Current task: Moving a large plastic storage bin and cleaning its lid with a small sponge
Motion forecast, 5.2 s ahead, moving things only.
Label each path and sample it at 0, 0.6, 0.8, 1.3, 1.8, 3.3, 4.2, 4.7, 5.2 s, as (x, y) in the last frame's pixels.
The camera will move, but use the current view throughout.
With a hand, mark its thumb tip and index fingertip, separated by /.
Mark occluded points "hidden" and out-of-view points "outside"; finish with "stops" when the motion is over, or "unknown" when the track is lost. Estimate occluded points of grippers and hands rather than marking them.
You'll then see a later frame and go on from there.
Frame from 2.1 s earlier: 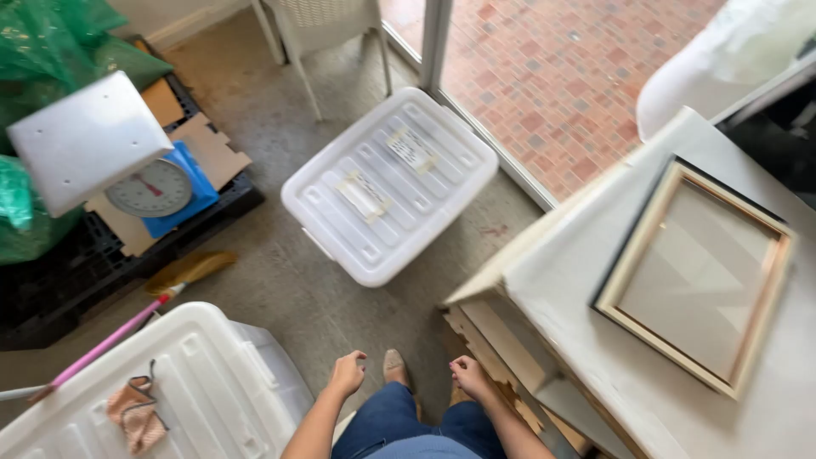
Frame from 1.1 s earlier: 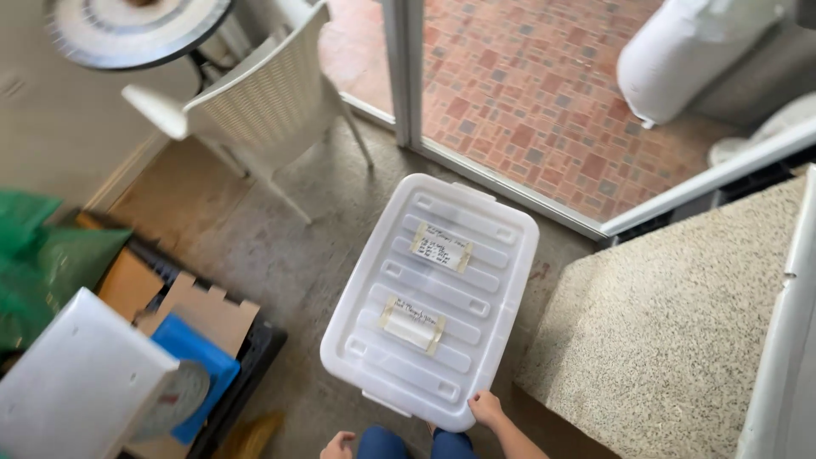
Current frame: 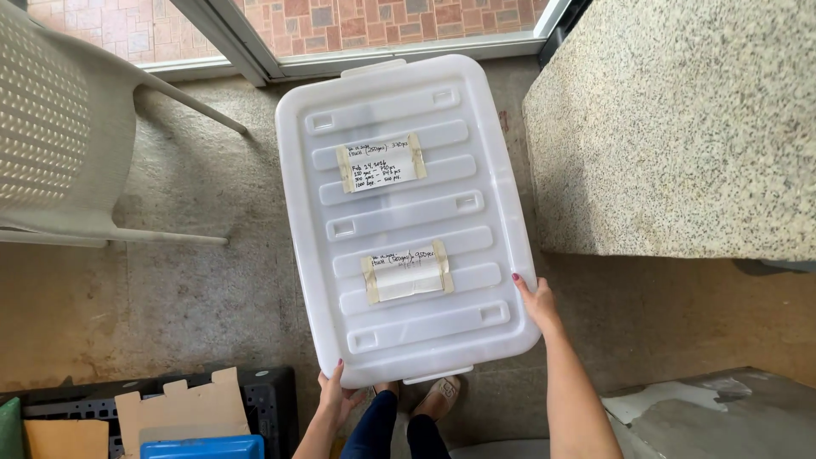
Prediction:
white plastic storage bin: (405, 227) (405, 235) (407, 248) (407, 259) (406, 260) (398, 295) (395, 293) (398, 294) (408, 308)
white bin lid with two taped labels: (405, 219) (405, 228) (409, 243) (409, 255) (409, 256) (400, 292) (397, 292) (401, 294) (410, 308)
left hand: (341, 360)/(327, 363) (337, 355)/(316, 369) (323, 357)/(298, 370) (316, 361)/(286, 377) (387, 395)/(376, 399) (300, 378)/(279, 374) unknown
right hand: (516, 275)/(527, 284) (508, 297)/(522, 308) (501, 327)/(511, 338) (498, 349)/(502, 358) (502, 328)/(511, 330) (460, 369)/(469, 375) (525, 291)/(541, 297) (525, 301)/(543, 307) (530, 391)/(534, 392)

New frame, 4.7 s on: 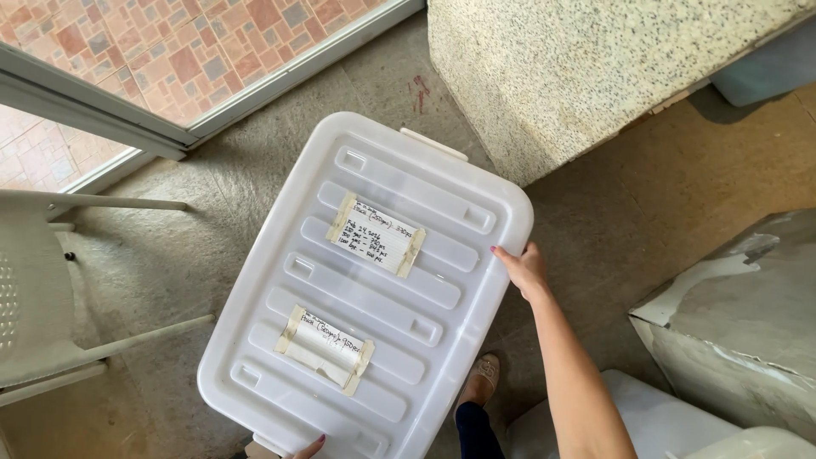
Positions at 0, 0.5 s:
white plastic storage bin: (366, 300) (390, 307)
white bin lid with two taped labels: (365, 298) (389, 307)
right hand: (491, 251)/(516, 249) (532, 340)/(540, 338)

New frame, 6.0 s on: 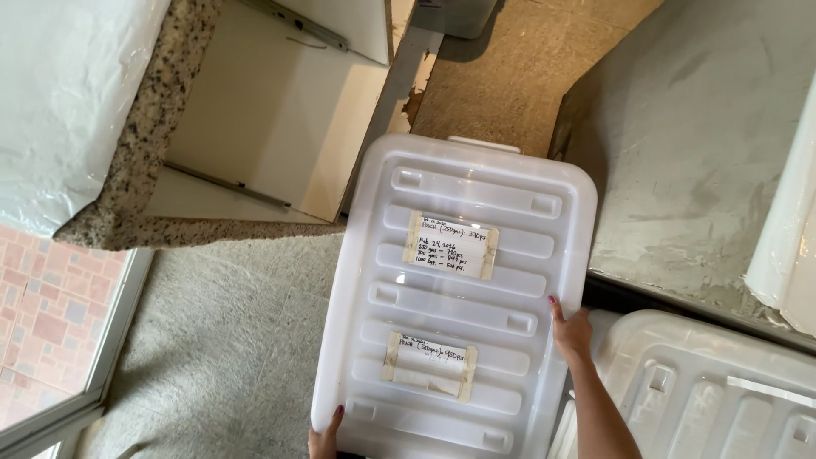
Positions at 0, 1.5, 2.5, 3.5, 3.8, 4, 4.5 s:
left hand: (342, 410)/(327, 418) (340, 404)/(322, 412) (338, 403)/(322, 396) (333, 392)/(317, 382) (341, 402)/(322, 393) (343, 407)/(321, 404) (346, 406)/(322, 397)
right hand: (552, 297)/(571, 313) (552, 301)/(573, 312) (553, 301)/(576, 316) (550, 290)/(570, 303) (554, 289)/(576, 301) (552, 293)/(571, 303) (487, 400)/(513, 393)

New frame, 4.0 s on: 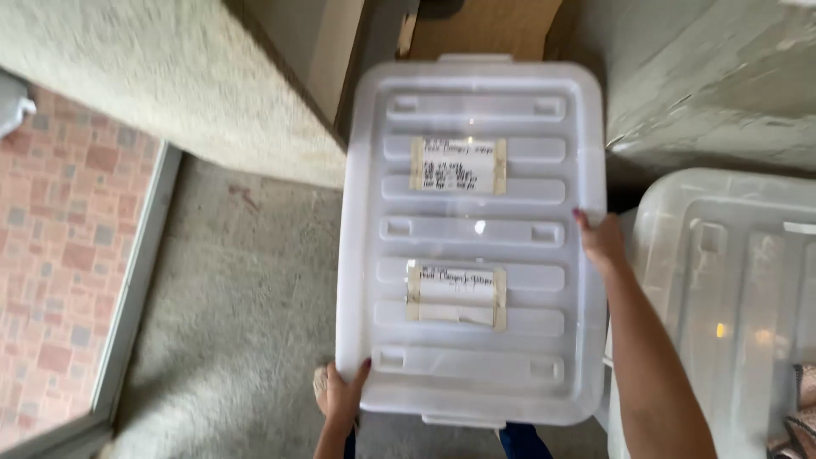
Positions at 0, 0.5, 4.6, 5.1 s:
white plastic storage bin: (472, 245) (479, 242) (458, 325) (454, 322)
white bin lid with two taped labels: (472, 236) (477, 233) (460, 319) (454, 317)
left hand: (369, 361)/(345, 367) (372, 359)/(345, 359) (335, 442)/(307, 407) unknown
right hand: (575, 211)/(596, 222) (526, 311)/(554, 301) unknown

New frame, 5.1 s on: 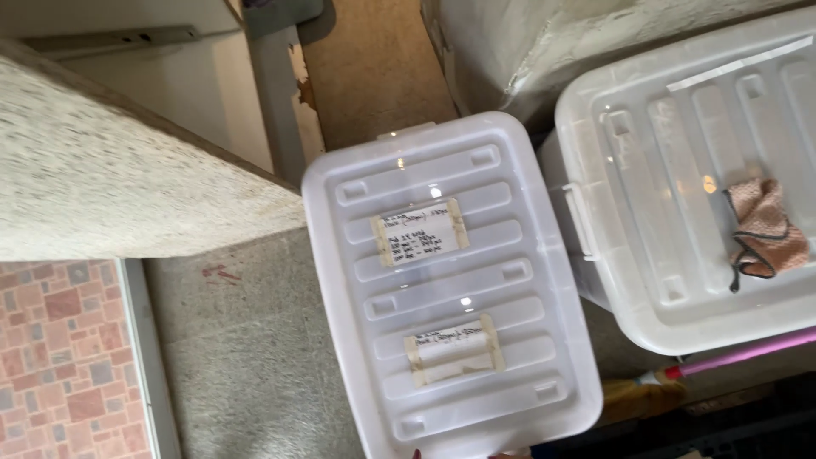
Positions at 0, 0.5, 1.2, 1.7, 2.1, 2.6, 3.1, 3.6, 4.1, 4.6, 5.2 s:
white bin lid with two taped labels: (451, 287) (443, 287) (455, 273) (491, 222) (674, 219) (812, 232) (767, 247) (744, 217) stops

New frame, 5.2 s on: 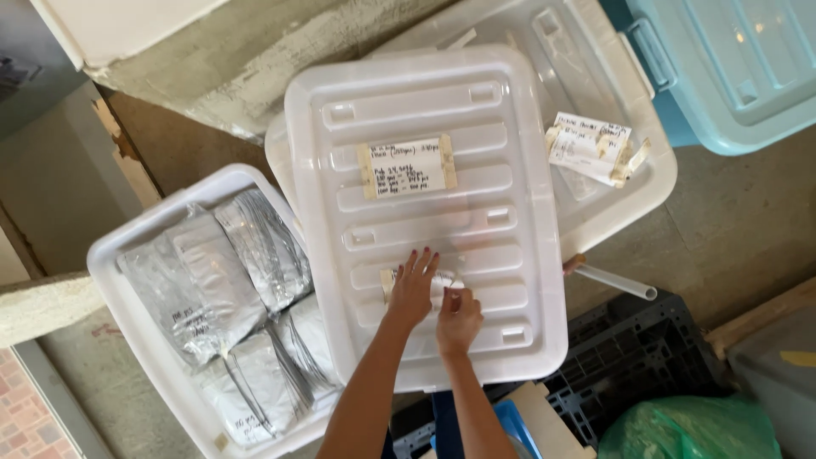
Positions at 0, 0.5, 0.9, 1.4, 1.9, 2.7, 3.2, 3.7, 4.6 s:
left hand: (422, 293)/(438, 260) (431, 287)/(436, 278) (434, 281)/(438, 278) (446, 295)/(440, 276) (440, 285)/(441, 276) (394, 293)/(388, 295) (391, 287)/(388, 292) (389, 290)/(388, 293) (399, 304)/(380, 294)
right hand: (447, 290)/(453, 292) (494, 295)/(504, 292) (451, 289)/(453, 290) (451, 279)/(448, 283) (451, 280)/(451, 261) (431, 266)/(433, 259) (412, 264)/(431, 257) stops

